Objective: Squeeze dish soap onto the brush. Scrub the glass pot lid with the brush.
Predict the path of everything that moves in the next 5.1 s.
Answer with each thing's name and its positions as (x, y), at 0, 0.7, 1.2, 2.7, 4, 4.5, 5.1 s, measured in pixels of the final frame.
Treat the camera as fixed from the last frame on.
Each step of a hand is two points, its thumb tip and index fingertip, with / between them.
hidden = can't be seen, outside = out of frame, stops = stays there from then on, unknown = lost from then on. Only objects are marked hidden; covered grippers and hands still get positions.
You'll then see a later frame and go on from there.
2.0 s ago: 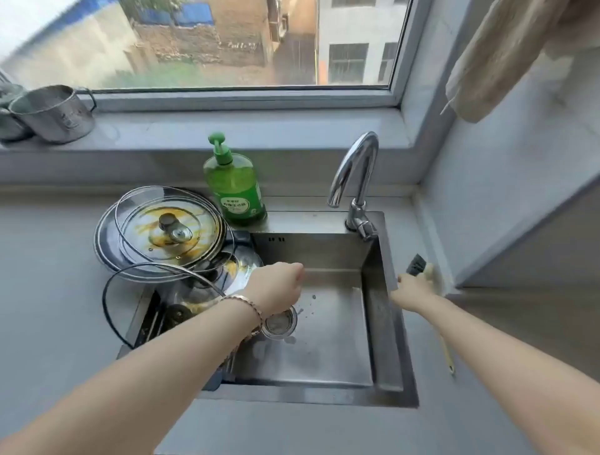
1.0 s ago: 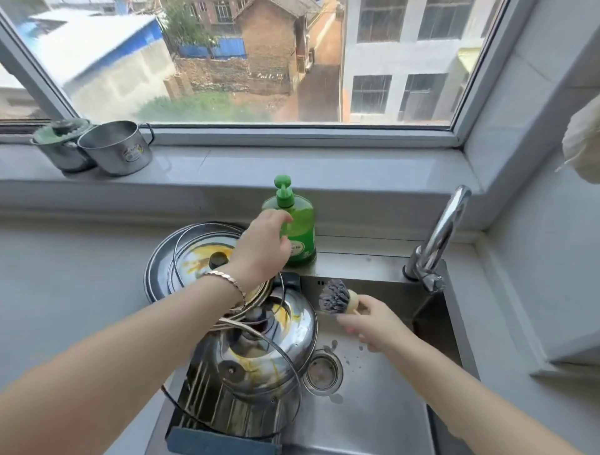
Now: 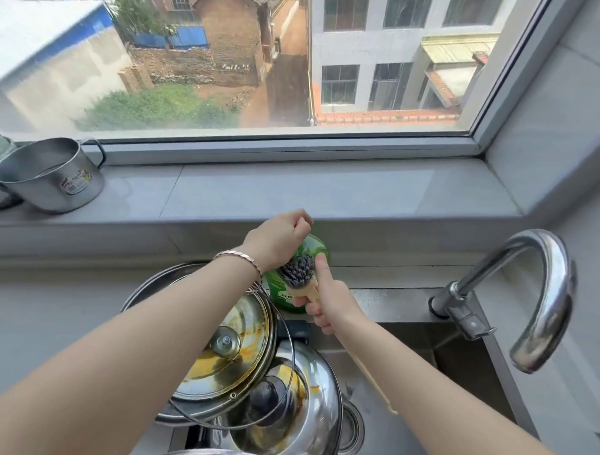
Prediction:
long-handled dish brush: (300, 278) (339, 362) outside outside (474, 441) (442, 440) (453, 415)
left hand: (302, 218)/(312, 223) (324, 290)/(291, 235) outside/(244, 451) outside outside outside outside
right hand: (319, 252)/(295, 303) (353, 335)/(350, 393) (396, 433)/outside outside/(477, 433) (464, 443)/(471, 399) (436, 446)/(441, 392) (442, 426)/(454, 376)

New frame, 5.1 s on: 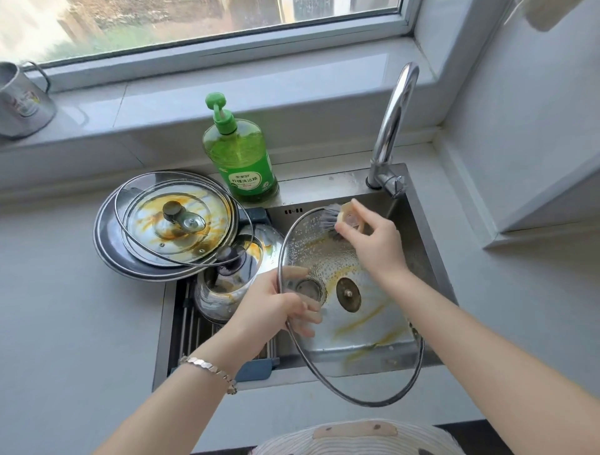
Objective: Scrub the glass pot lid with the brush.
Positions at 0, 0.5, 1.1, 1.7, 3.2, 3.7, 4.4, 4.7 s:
long-handled dish brush: (344, 218) (302, 279) (302, 310) (285, 292) (344, 295) (327, 311) (360, 287) (359, 283)
large glass pot lid: (350, 301) (337, 298) (320, 278) (319, 268) (301, 280) (300, 267) (308, 277) (313, 284)
left hand: (306, 312)/(312, 276) (296, 313)/(307, 286) (265, 259)/(280, 259) (247, 243)/(271, 255) (245, 259)/(259, 262) (245, 250)/(259, 254) (257, 255)/(268, 260) (264, 260)/(270, 261)
right hand: (333, 221)/(348, 195) (297, 294)/(294, 250) (299, 324)/(290, 275) (283, 309)/(274, 262) (343, 304)/(333, 273) (328, 321)/(319, 285) (359, 293)/(352, 264) (357, 285)/(355, 256)

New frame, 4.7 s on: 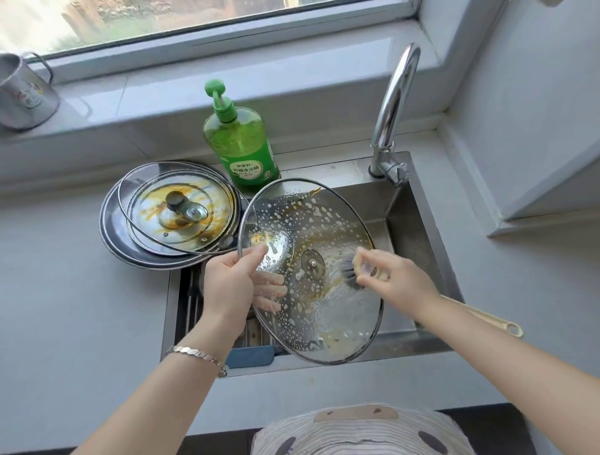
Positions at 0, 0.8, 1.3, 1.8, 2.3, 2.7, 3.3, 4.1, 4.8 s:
long-handled dish brush: (359, 270) (359, 234) (352, 200) (331, 196) (374, 226) (417, 268) (468, 242) (373, 231) (354, 194)
large glass pot lid: (312, 269) (323, 273) (330, 275) (331, 272) (332, 269) (322, 260) (380, 256) (332, 275) (337, 272)
left hand: (264, 246)/(270, 247) (276, 273)/(284, 254) (284, 282)/(293, 259) (283, 273)/(294, 251) (285, 276)/(295, 251) (275, 273)/(275, 258) (373, 299)/(338, 244) (305, 233)/(315, 246) (312, 231)/(325, 249)
right hand: (357, 271)/(356, 243) (351, 236)/(360, 214) (344, 198)/(359, 183) (326, 200)/(342, 177) (366, 229)/(375, 210) (405, 255)/(408, 272) (424, 263)/(444, 261) (378, 221)/(382, 208) (349, 193)/(359, 168)

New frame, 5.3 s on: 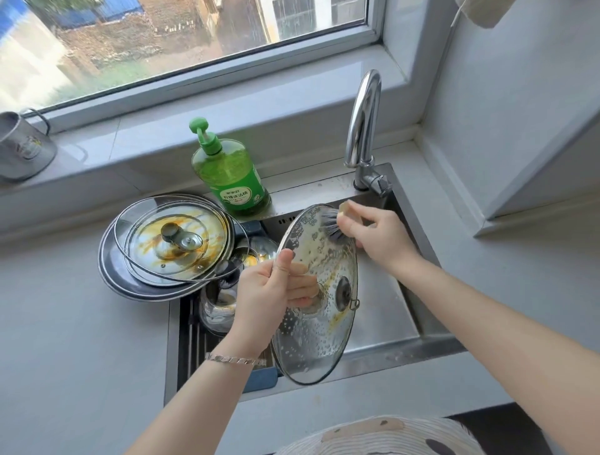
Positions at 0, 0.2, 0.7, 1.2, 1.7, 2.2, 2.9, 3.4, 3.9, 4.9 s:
long-handled dish brush: (339, 218) (312, 255) (334, 251) (296, 262) (302, 252) (308, 291) (349, 267) (339, 264) (318, 282) (306, 315)
large glass pot lid: (318, 294) (319, 291) (316, 284) (318, 297) (314, 291) (307, 269) (311, 284) (305, 286) (291, 267) (313, 273)
left hand: (291, 248)/(306, 268) (277, 239)/(300, 259) (269, 236)/(292, 256) (267, 238)/(294, 264) (263, 236)/(291, 256) (248, 241)/(276, 257) (254, 242)/(278, 260) (249, 243)/(275, 259) (236, 234)/(262, 247) (239, 260)/(262, 272)
right hand: (334, 218)/(340, 197) (312, 256)/(314, 218) (328, 251)/(333, 222) (290, 269)/(288, 230) (292, 265)/(291, 225) (304, 304)/(297, 260) (354, 257)/(355, 238) (340, 263)/(345, 238) (320, 284)/(321, 257) (298, 332)/(294, 285)

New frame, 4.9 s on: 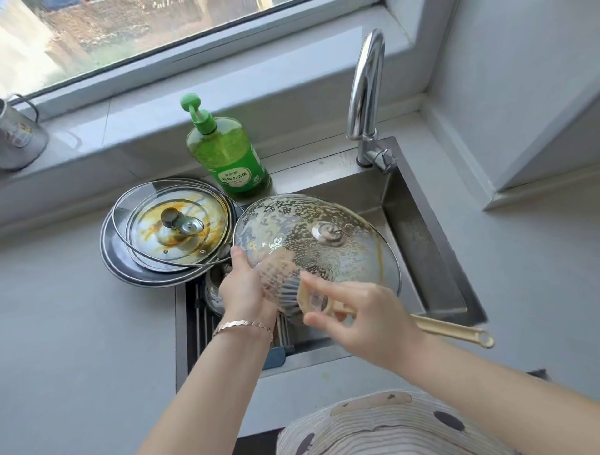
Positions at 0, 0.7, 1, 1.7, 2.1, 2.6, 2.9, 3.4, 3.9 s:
long-handled dish brush: (310, 296) (348, 294) (415, 260) (404, 244) (410, 248) (330, 253) (332, 255) (353, 259) (342, 283)
large glass pot lid: (317, 253) (291, 251) (300, 251) (310, 219) (328, 220) (314, 223) (307, 230) (302, 244) (306, 241)
left hand: (240, 243)/(264, 254) (219, 231)/(238, 247) (217, 237)/(236, 245) (264, 236)/(298, 226) (262, 229)/(297, 223) (258, 223)/(296, 227) (255, 224)/(291, 232) (245, 232)/(281, 240) (244, 234)/(282, 241)
right hand: (303, 313)/(297, 266) (339, 307)/(335, 268) (409, 233)/(398, 265) (353, 252)/(363, 240) (361, 257)/(363, 255) (320, 261)/(323, 226) (324, 262)/(327, 234) (343, 259)/(347, 235) (332, 297)/(332, 255)

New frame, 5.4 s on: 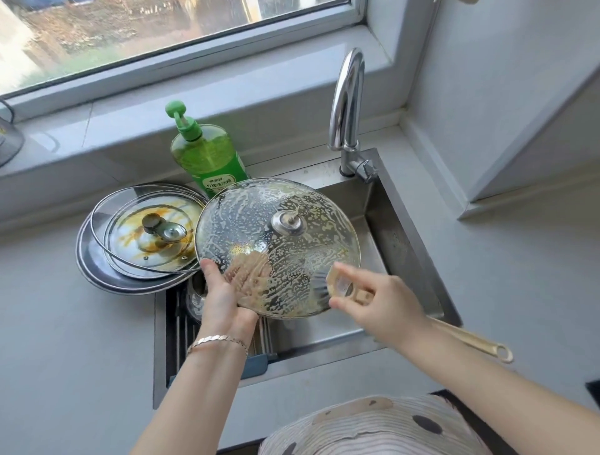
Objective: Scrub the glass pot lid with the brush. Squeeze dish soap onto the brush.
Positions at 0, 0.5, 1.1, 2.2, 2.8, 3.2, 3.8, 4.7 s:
long-handled dish brush: (337, 284) (377, 246) (362, 228) (383, 283) (416, 244) (406, 235) (376, 247) (205, 158)
large glass pot lid: (278, 247) (281, 249) (288, 258) (285, 250) (345, 248) (336, 265) (337, 276) (337, 276)
left hand: (207, 255)/(247, 254) (202, 261)/(246, 259) (209, 253)/(251, 263) (213, 232)/(250, 248) (359, 242)/(342, 259) (348, 314)/(342, 304) (348, 278)/(342, 278) (191, 99)/(197, 120)
right hand: (329, 299)/(327, 260) (366, 251)/(367, 234) (349, 236)/(352, 211) (374, 288)/(377, 270) (408, 243)/(410, 233) (400, 235)/(402, 223) (369, 246)/(372, 238) (210, 137)/(203, 167)

